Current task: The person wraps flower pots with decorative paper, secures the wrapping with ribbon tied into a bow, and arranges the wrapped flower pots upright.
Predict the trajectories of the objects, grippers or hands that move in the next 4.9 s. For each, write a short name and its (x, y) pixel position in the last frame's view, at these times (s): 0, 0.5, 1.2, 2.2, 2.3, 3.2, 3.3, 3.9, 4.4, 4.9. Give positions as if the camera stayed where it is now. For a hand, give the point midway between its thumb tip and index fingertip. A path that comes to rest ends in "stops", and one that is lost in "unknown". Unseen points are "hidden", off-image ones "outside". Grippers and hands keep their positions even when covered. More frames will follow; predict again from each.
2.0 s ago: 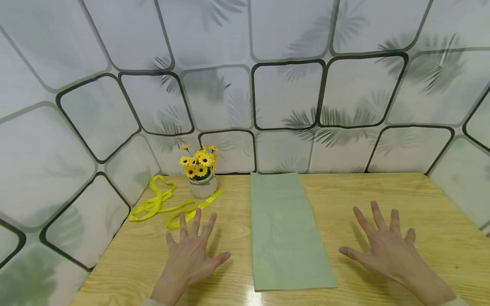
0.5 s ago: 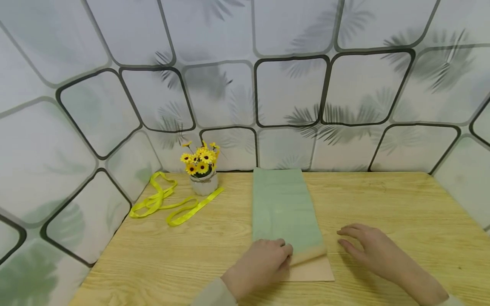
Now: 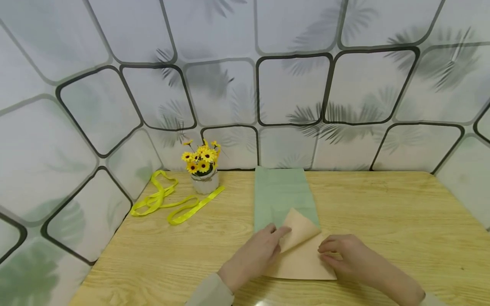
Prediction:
green and peach wrapping paper: (288, 217) (290, 217) (293, 220) (287, 220) (289, 220) (295, 220) stops
left hand: (285, 235) (283, 241) (274, 235) (261, 239) (262, 240) (255, 256) (254, 258) (249, 265) (251, 259) (214, 189)
right hand: (318, 257) (315, 264) (320, 264) (350, 271) (353, 271) (364, 269) stops

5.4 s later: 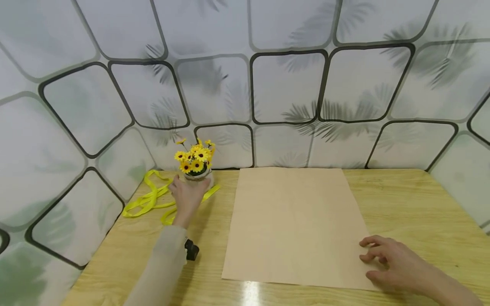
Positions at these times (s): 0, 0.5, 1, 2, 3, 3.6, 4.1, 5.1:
white pot of yellow flowers: (197, 170) (197, 170) (198, 169) (201, 171) (202, 168) (208, 164) (221, 167) (263, 179)
left hand: (192, 177) (199, 174) (197, 173) (202, 177) (202, 175) (208, 171) (222, 174) (260, 185)

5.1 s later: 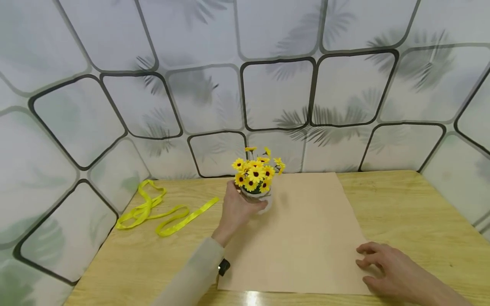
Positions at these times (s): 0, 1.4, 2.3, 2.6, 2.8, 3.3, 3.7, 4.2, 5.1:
white pot of yellow flowers: (256, 184) (295, 191) (307, 193) (306, 193) (306, 194) stops
left hand: (254, 191) (290, 197) (300, 199) (301, 199) (301, 201) (299, 202) (274, 225) (259, 241) (259, 242)
right hand: (360, 274) (360, 274) (359, 273) (360, 274) (359, 274) (359, 273) (360, 273) (358, 270) (321, 214)

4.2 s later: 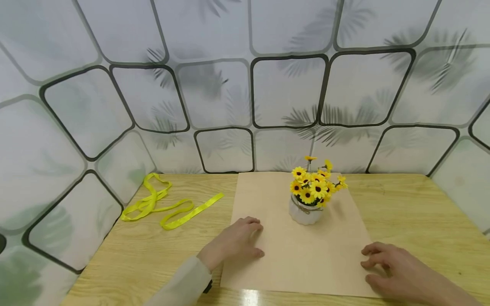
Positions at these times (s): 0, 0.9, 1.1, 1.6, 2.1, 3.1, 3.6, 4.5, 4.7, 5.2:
white pot of yellow flowers: (309, 196) (309, 196) (309, 196) (310, 196) (310, 196) (326, 194) (333, 193) (340, 193) (341, 195) (344, 200)
left hand: (263, 239) (263, 240) (263, 240) (264, 241) (264, 241) (291, 211) (312, 201) (316, 196) (317, 196) (321, 198)
right hand: (363, 273) (328, 215) (320, 205) (306, 199) (308, 198) (326, 194) (332, 196) (337, 197) (339, 200) (340, 206)

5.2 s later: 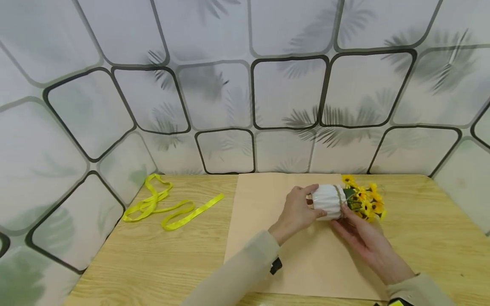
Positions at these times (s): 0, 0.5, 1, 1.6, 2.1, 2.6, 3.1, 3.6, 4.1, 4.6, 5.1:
green and peach wrapping paper: (296, 229) (296, 229) (296, 229) (296, 229) (296, 229) (296, 229) (296, 230) (296, 231) (288, 224) (275, 221) (267, 220)
white pot of yellow flowers: (345, 201) (343, 203) (344, 205) (342, 208) (338, 208) (337, 208) (336, 208) (337, 209) (331, 206) (318, 205) (309, 205)
left hand: (322, 199) (321, 202) (323, 202) (322, 205) (321, 202) (281, 193) (237, 213) (238, 211) (234, 204) (221, 201) (216, 183)
right hand: (341, 207) (340, 210) (341, 222) (341, 208) (326, 205) (327, 209) (328, 210) (329, 216) (319, 208) (307, 207) (300, 208)

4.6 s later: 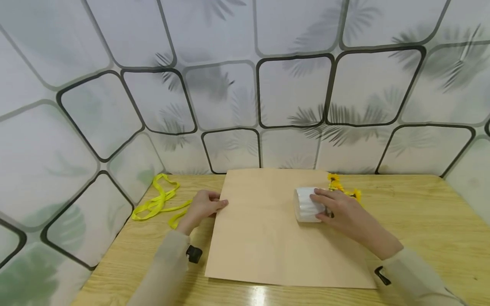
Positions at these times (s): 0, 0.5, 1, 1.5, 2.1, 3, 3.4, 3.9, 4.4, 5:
green and peach wrapping paper: (281, 221) (273, 220) (277, 218) (281, 218) (288, 217) (295, 215) (299, 212) (311, 210) (311, 210) (319, 216)
left hand: (227, 200) (222, 182) (243, 166) (266, 161) (289, 159) (305, 160) (311, 162) (301, 170) (291, 189) (292, 193)
right hand: (313, 207) (306, 208) (305, 207) (307, 207) (306, 207) (315, 192) (312, 208) (338, 208) (339, 221) (353, 239)

